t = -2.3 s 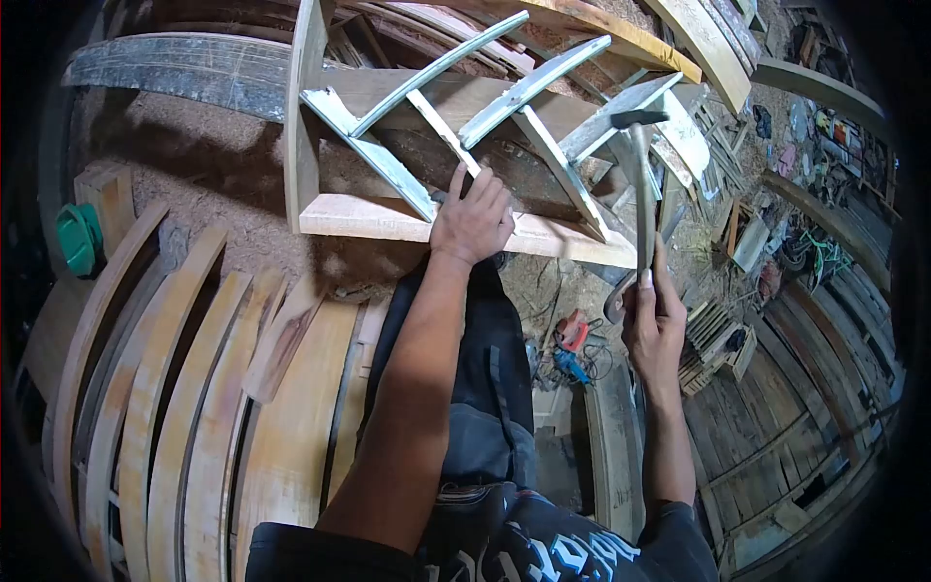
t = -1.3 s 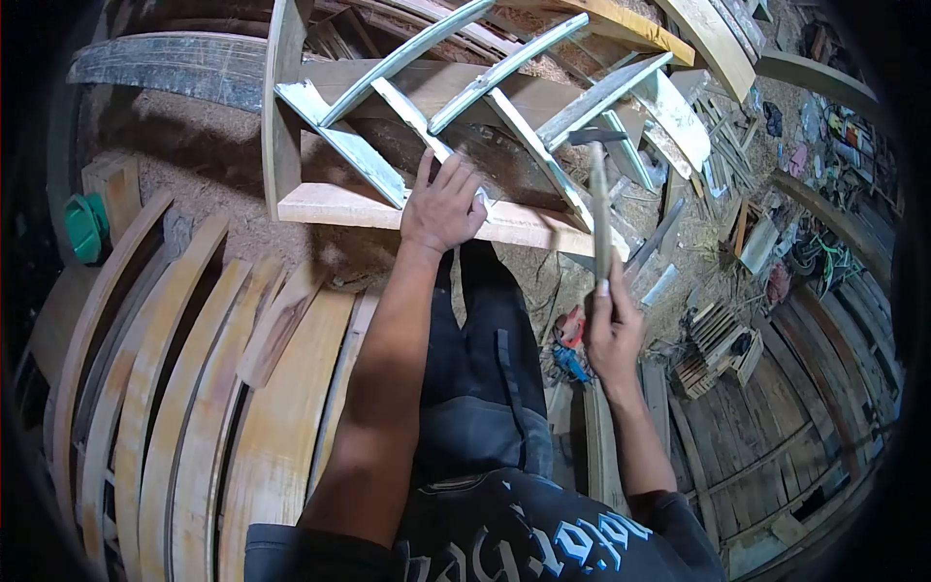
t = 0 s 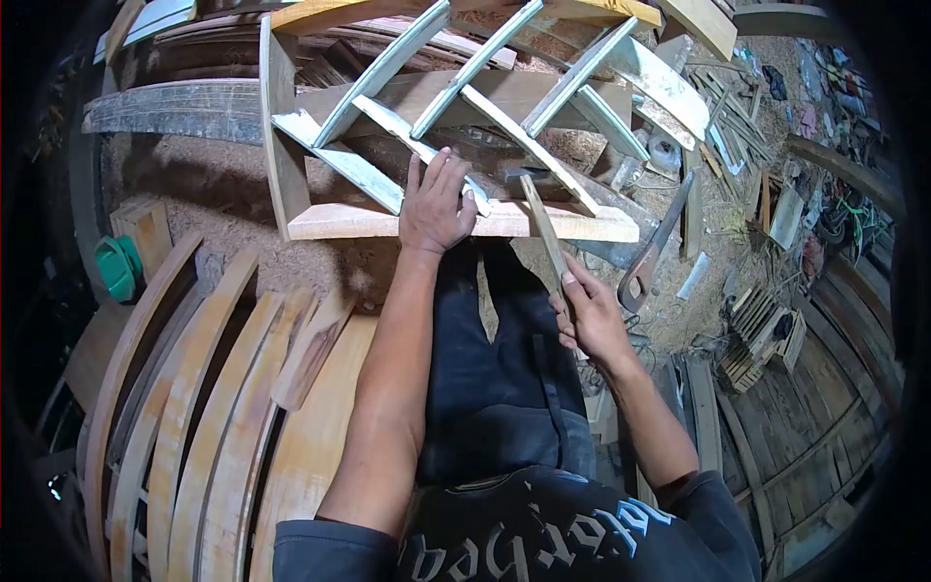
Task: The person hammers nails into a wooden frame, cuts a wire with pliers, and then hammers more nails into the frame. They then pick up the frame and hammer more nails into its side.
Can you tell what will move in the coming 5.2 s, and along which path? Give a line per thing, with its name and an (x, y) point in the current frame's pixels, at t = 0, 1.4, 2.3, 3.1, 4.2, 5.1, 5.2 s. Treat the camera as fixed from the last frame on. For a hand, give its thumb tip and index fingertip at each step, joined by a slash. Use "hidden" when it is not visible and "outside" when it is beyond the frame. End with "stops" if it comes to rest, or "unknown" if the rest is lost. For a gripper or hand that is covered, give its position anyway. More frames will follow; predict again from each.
wooden-handled hammer: (547, 236) (542, 182) (556, 174) (566, 178) (564, 186) (557, 228) (559, 226)
left hand: (466, 193)/(466, 163) (466, 192)/(465, 159) (470, 188)/(465, 178) (468, 191)/(464, 181) (467, 189)/(464, 176) (463, 177)/(441, 148) (453, 162)/(404, 137)
right hand: (565, 276)/(556, 252) (577, 266)/(569, 223) (599, 251)/(590, 211) (590, 260)/(587, 214) (600, 273)/(597, 230) (586, 290)/(585, 286) (590, 286)/(587, 276)

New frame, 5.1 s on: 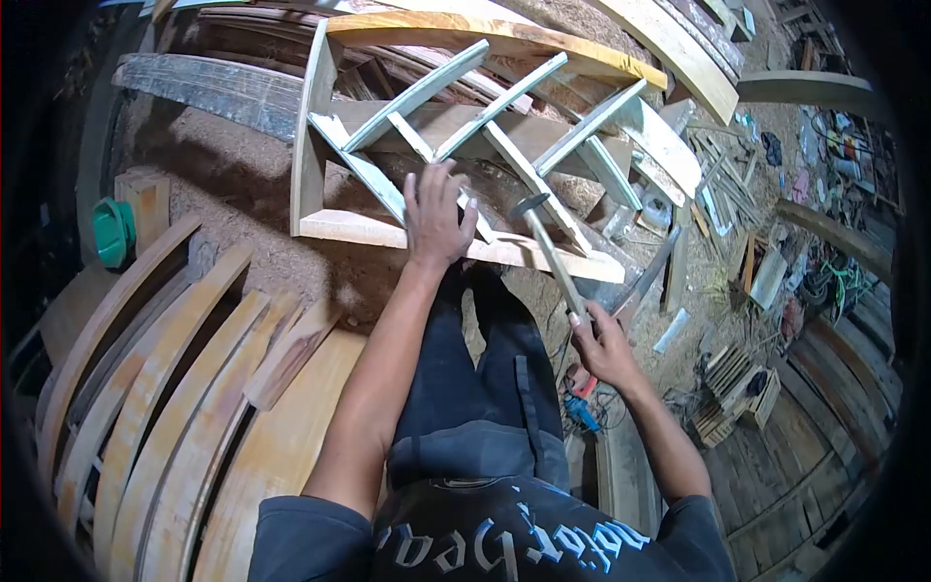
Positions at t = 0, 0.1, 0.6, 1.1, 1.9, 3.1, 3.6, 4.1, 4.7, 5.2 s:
wooden-handled hammer: (553, 259) (554, 257) (549, 245) (553, 237) (549, 239) (574, 190) (562, 215) stops
left hand: (475, 203)/(460, 174) (469, 188)/(431, 157) (466, 197)/(416, 171) (466, 197)/(413, 166) (466, 195)/(428, 152) (467, 193)/(430, 156) (474, 236)/(467, 201) (571, 359)/(581, 339) (675, 382)/(680, 370) (694, 403)/(699, 392)
right hand: (573, 317)/(571, 315) (576, 314)/(575, 306) (575, 303)/(571, 292) (584, 291)/(578, 277) (577, 290)/(572, 277) (560, 250)/(582, 226) (548, 252)/(575, 236) (607, 400)/(635, 391) (689, 412)/(702, 406) (705, 409)/(715, 400)

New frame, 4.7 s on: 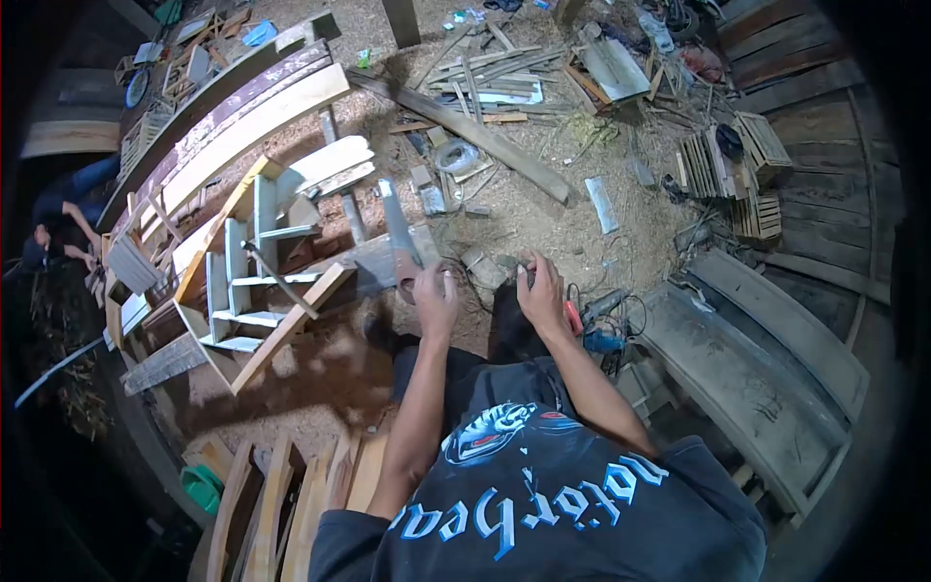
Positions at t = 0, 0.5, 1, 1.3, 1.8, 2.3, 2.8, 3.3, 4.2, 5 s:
red and black pliers: hidden hidden hidden hidden hidden hidden hidden hidden (504, 151) (536, 137)
long curved weathered plank: (473, 134) (473, 134) (473, 134) (473, 134) (473, 134) (473, 134) (473, 134) (473, 134) (502, 103) (459, 102)
left hand: (445, 274)/(440, 261) (524, 257)/(518, 245) (532, 198)/(523, 185) (581, 172)/(568, 162) (597, 187)/(587, 181) (575, 181)/(566, 176) (582, 192)/(576, 197) (558, 183)/(552, 187) (528, 153)/(528, 155) (545, 143)/(547, 142)
right hand: (525, 271)/(535, 251) (561, 245)/(567, 224) (582, 193)/(585, 171) (619, 161)/(617, 140) (633, 160)/(627, 139) (626, 167)/(622, 150) (617, 146)/(606, 135) (561, 154)/(552, 144) (543, 118)/(542, 111) (547, 132)/(543, 130)

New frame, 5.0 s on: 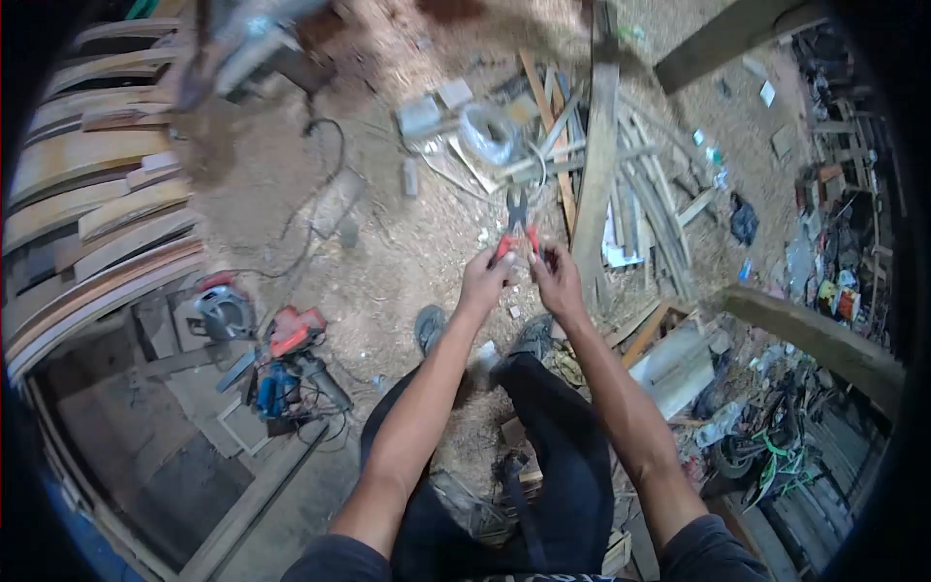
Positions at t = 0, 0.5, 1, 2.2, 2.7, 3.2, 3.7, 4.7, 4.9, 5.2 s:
red and black pliers: (516, 233) hidden hidden hidden hidden outside outside outside hidden hidden

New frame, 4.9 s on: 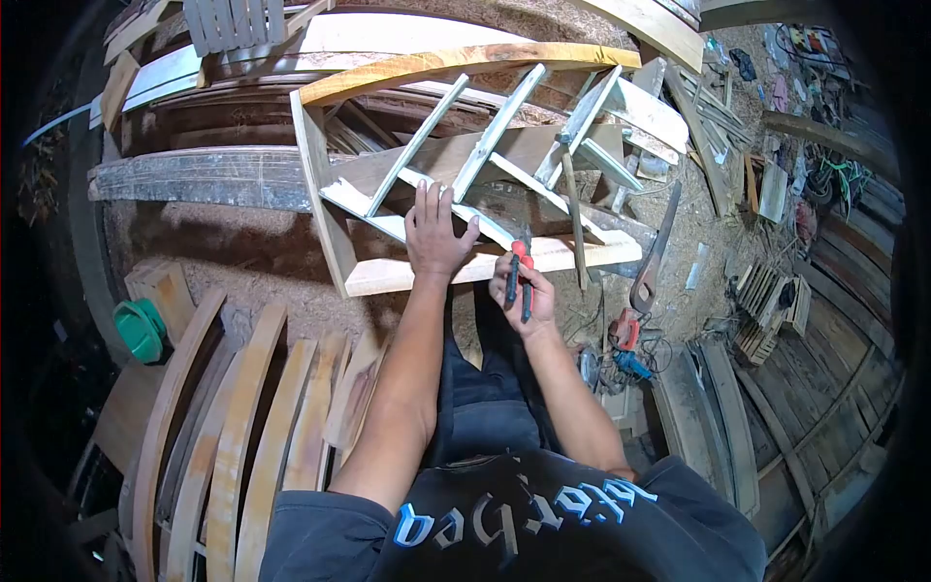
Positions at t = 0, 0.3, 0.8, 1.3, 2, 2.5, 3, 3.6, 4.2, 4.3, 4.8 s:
red and black pliers: (521, 263) (517, 271) (521, 265) (587, 247) (606, 296) (645, 347) (664, 309) (698, 193) (675, 125) stops
right hand: (526, 258)/(504, 245) (521, 248)/(507, 255) (502, 275)/(505, 278) (595, 271)/(604, 262) (598, 336)/(616, 316) (653, 361)/(646, 347) (682, 315)/(671, 313) (712, 201)/(710, 189) (703, 159)/(701, 154) (707, 175)/(705, 172) (669, 160)/(668, 158)

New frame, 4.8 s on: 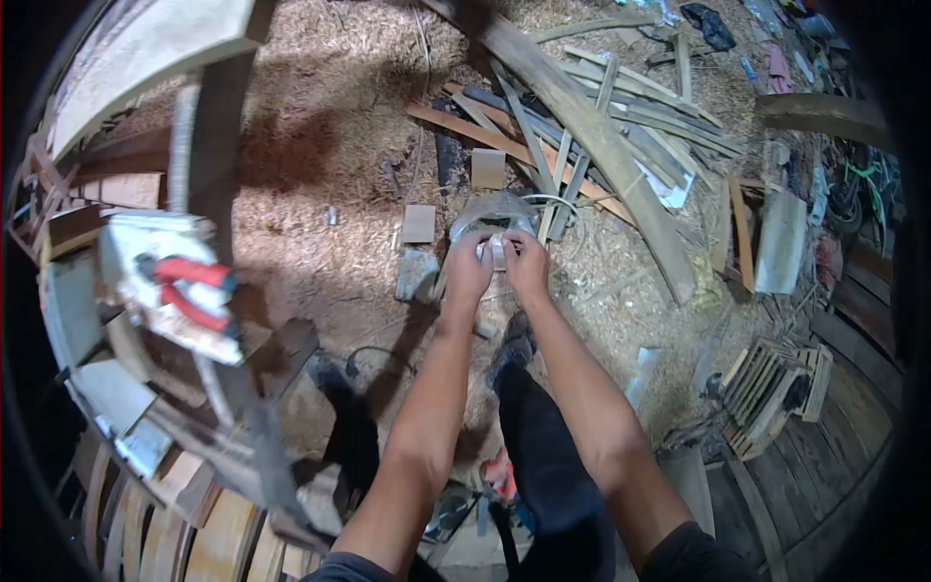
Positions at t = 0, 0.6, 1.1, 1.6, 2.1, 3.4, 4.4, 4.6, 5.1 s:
wooden-handled hammer: (112, 448) (112, 448) (112, 448) (112, 448) (112, 448) (112, 448) (112, 448) (112, 448) (96, 432)
left hand: (489, 241)/(486, 231) (492, 227)/(492, 215) (487, 225)/(489, 217) (511, 233)/(506, 231) (486, 333)/(481, 330) (111, 521)/(108, 512) (109, 445)/(111, 442) stops
right hand: (505, 240)/(506, 235) (507, 229)/(507, 218) (506, 224)/(507, 214) (532, 229)/(530, 231) (511, 357)/(508, 339) (144, 562)/(139, 553) (127, 481)/(120, 472) (129, 474)/(124, 463) (128, 486)/(122, 476)

